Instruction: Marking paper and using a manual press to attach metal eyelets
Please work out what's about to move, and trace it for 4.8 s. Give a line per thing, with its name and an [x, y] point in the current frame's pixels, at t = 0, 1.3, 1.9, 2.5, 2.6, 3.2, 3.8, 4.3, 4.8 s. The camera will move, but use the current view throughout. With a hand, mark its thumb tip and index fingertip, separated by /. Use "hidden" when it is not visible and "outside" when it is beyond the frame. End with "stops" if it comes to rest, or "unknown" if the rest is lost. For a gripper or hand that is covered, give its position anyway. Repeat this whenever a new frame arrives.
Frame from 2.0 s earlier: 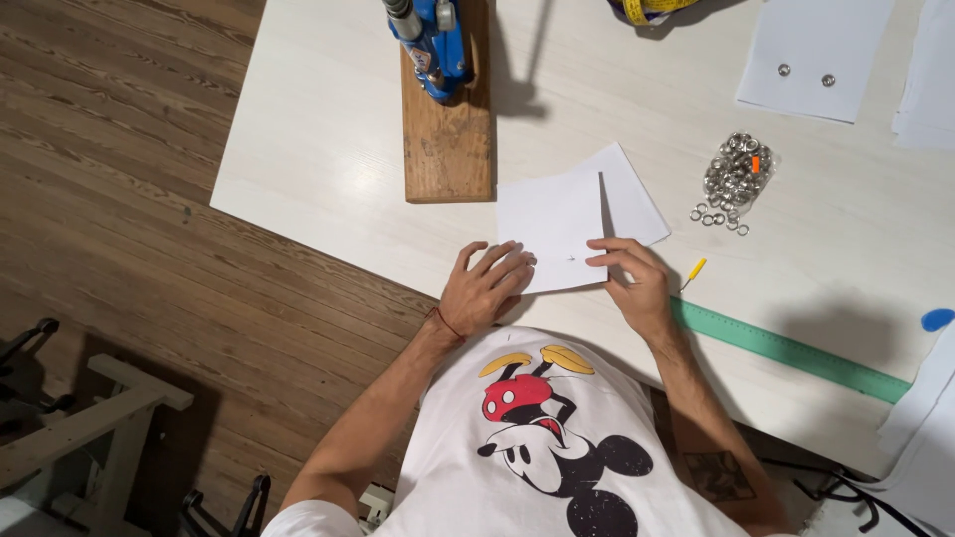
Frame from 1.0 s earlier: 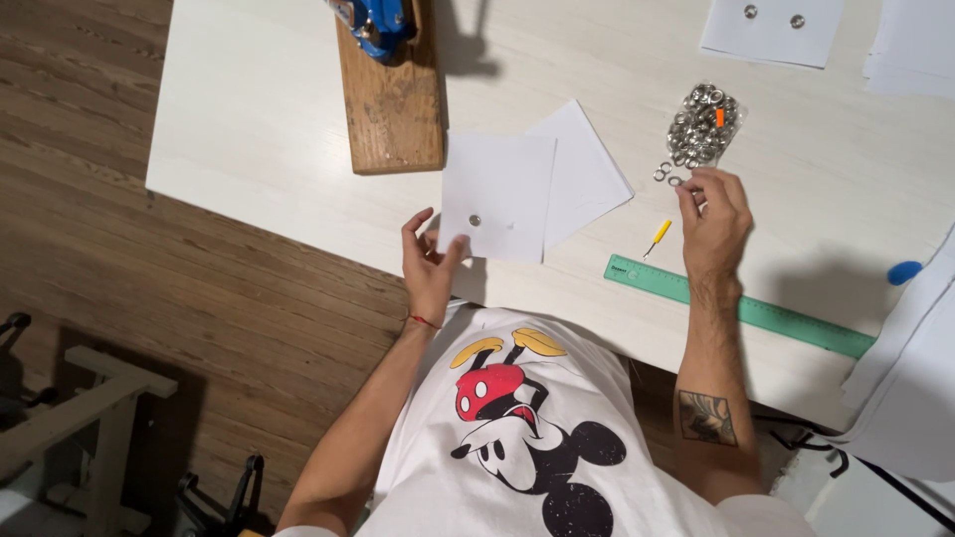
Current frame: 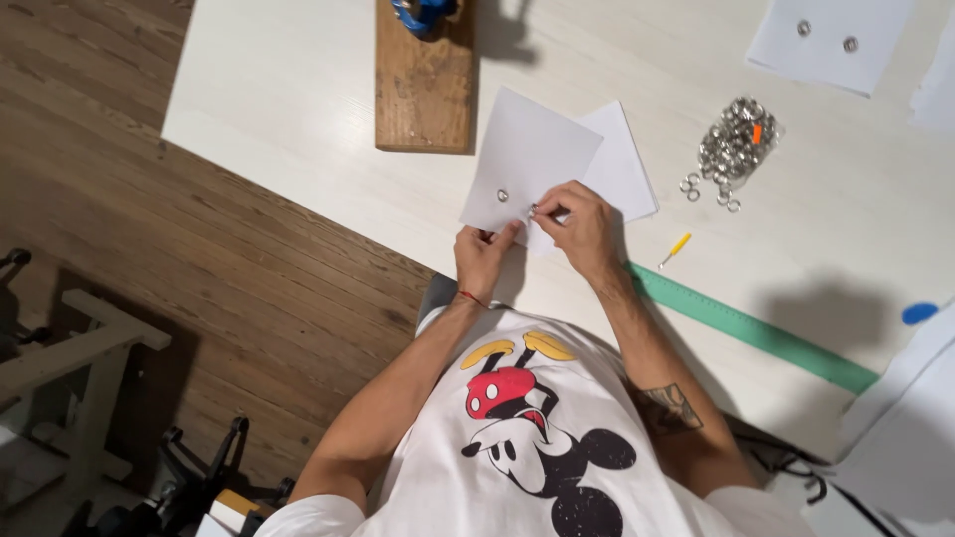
white sheet with eyelets: [530, 161] [515, 176] [510, 189] [569, 243] [602, 229] [624, 346] [605, 357] [556, 329] [472, 327]
silver metal eyelet: [533, 212] hidden [525, 222] [540, 259] [543, 268] [575, 353] [564, 343] [541, 357] [486, 290]
left hand: [515, 228]/[504, 237] [509, 223]/[502, 219] [523, 234]/[518, 226] [532, 256]/[545, 246] [550, 264]/[563, 257] [558, 367]/[561, 376] [547, 365]/[557, 355] [514, 380]/[528, 373] [443, 310]/[467, 308]
right hand: [533, 219]/[538, 215] [615, 212]/[618, 199] [530, 220]/[533, 215] [550, 229]/[605, 181] [577, 243]/[583, 233] [632, 346]/[604, 381] [607, 352]/[576, 343] [607, 408]/[545, 215] [506, 290]/[487, 239]

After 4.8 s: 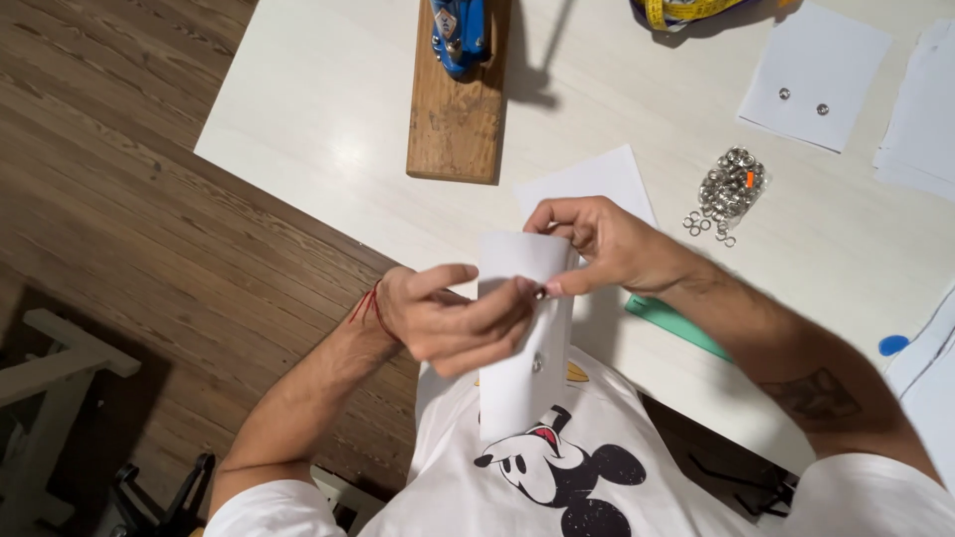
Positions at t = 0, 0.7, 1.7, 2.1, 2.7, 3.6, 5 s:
white sheet with eyelets: [525, 328] [472, 121] [467, 105] [475, 110] [467, 82] [456, 83] [477, 81]
silver metal eyelet: [540, 294] hidden [458, 65] [465, 81] hidden hidden hidden
left hand: [517, 303]/[528, 307] [442, 62]/[442, 71] [460, 83]/[454, 83] [444, 87]/[450, 89] [439, 46]/[448, 48] [432, 71]/[455, 39] [420, 64]/[455, 45]
right hand: [550, 298]/[531, 250] [457, 66]/[474, 9] [459, 68]/[472, 16] [469, 80]/[481, 43] [447, 31]/outside [483, 74]/[453, 36] [701, 231]/[708, 226]

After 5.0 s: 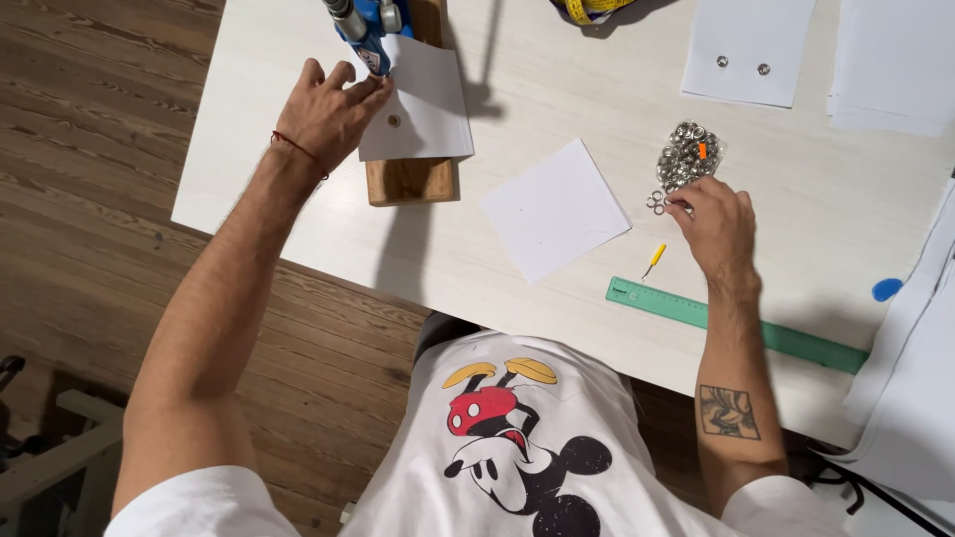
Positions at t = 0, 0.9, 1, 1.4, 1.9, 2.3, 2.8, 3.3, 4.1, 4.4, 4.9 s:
thin metal washer ring: [667, 203] [669, 207] [671, 206] [591, 143] hidden hidden hidden hidden hidden hidden hidden
left hand: [359, 99]/[390, 76] [361, 102]/[389, 77] [362, 111]/[391, 77] [366, 119]/[391, 79] [380, 124]/[396, 82] [377, 120]/[395, 82] [362, 116]/[385, 81] [368, 116]/[391, 92] [385, 110]/[393, 81] stops
right hand: [666, 207]/[673, 201] [673, 209]/[676, 211] [674, 209]/[675, 209] [588, 139]/[590, 134] [403, 79]/[388, 66] [391, 77]/[391, 66] [391, 78]/[391, 67] [387, 72]/[392, 58] stops

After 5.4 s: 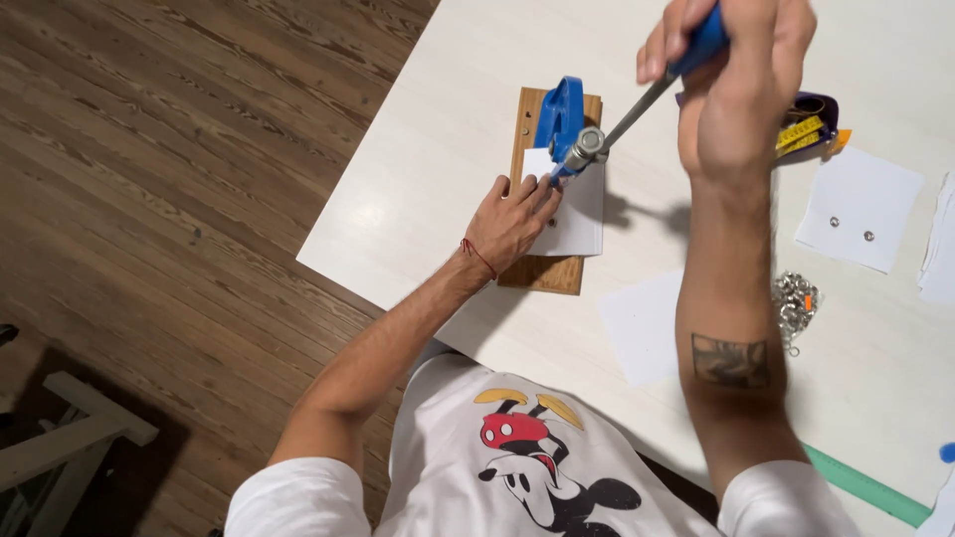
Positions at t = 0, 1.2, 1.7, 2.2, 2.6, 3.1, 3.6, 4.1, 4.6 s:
white sheet with eyelets: [567, 206] [556, 202] [556, 202] [556, 202] [556, 202] [569, 229] [672, 304] [777, 339] [886, 416]
metal press lever with blue grip: hidden [595, 157] [629, 148] [653, 142] [623, 86] stops
silver metal eyelet: hidden hidden hidden hidden hidden [566, 203] [632, 281] [732, 318] [815, 399]
left hand: [541, 208]/[557, 194] [598, 56]/[567, 87] [599, 50]/[589, 93] [594, 47]/[591, 87] [528, 153]/[528, 158] [548, 209]/[548, 211] [646, 283]/[630, 273] [726, 320]/[716, 314] [888, 439]/[845, 401]

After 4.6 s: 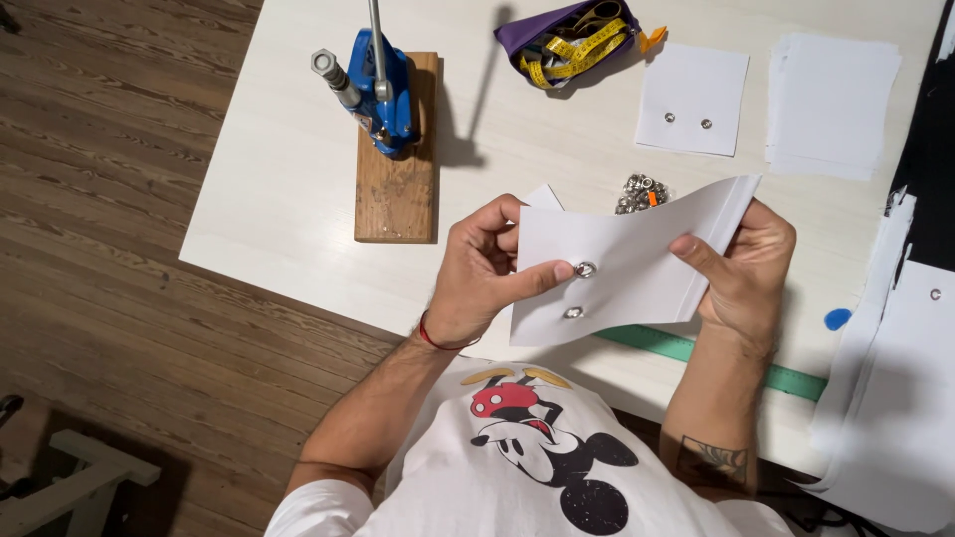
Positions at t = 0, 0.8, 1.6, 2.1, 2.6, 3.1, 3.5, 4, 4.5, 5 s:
white sheet with eyelets: [627, 265] [645, 288] [649, 225] [630, 244] [706, 94] [693, 106] stops
plain white sheet: [543, 198] [543, 198] [543, 198] [543, 198] [543, 198] [543, 198] [528, 203] [519, 202] [505, 227] [509, 236]
silver metal eyelet: [585, 270] hidden [574, 224] [594, 268] [678, 120] stops
left hand: [568, 271]/[535, 246] [568, 313]/[563, 302] [547, 317]/[553, 308] [559, 341]/[568, 333] [606, 304]/[616, 299] [499, 269]/[492, 230] [489, 278]/[474, 239] [469, 255]/[464, 261] [452, 263]/[450, 266] [456, 270]/[454, 277]
right hand: [676, 238]/[694, 213] [701, 293]/[705, 264] [804, 234]/[802, 168] [698, 211]/[716, 194] [748, 45]/[749, 30] [741, 70]/[745, 53] [676, 221]/[685, 206] [616, 251]/[623, 242] [633, 249]/[638, 235] [637, 252]/[640, 247]

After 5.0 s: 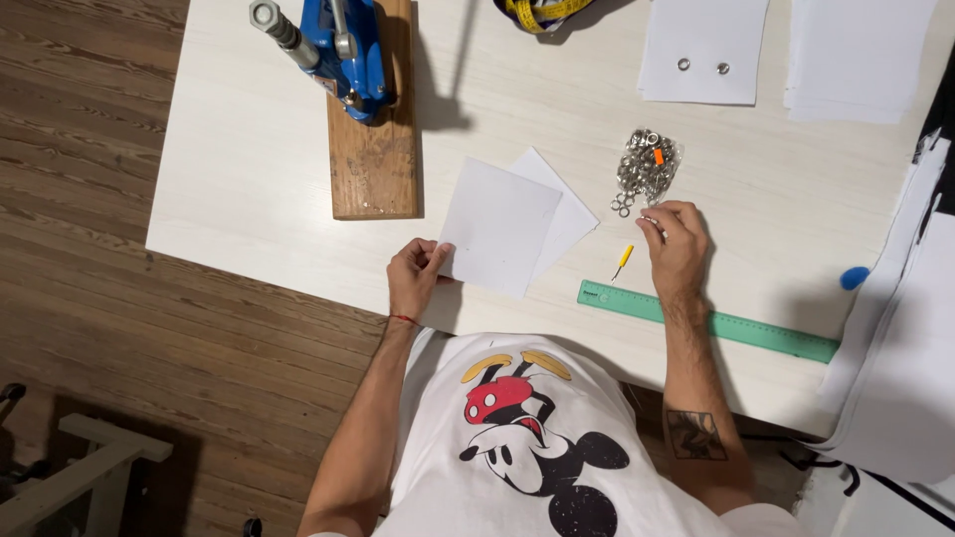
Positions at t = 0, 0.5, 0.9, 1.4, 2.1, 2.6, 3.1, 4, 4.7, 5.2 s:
plain white sheet: [498, 227] [489, 230] [491, 226] [495, 206] stops
yellow seam ripper: [625, 258] [618, 262] [539, 252] [501, 250] [499, 254] [500, 256] [499, 254] [496, 253] [489, 250] [502, 254]
left hand: [446, 247]/[444, 254] [464, 265]/[452, 250] [483, 266]/[465, 255] [474, 258]/[466, 252] [473, 253]/[467, 250] [473, 252]/[467, 250] [472, 257]/[466, 252] [482, 254]/[469, 247] stops
right hand: [640, 220]/[643, 214] [625, 265]/[620, 253] [535, 256]/[540, 245] [494, 250]/[497, 245] [492, 249]/[499, 249] [493, 249]/[502, 253] [492, 247]/[499, 252] stops

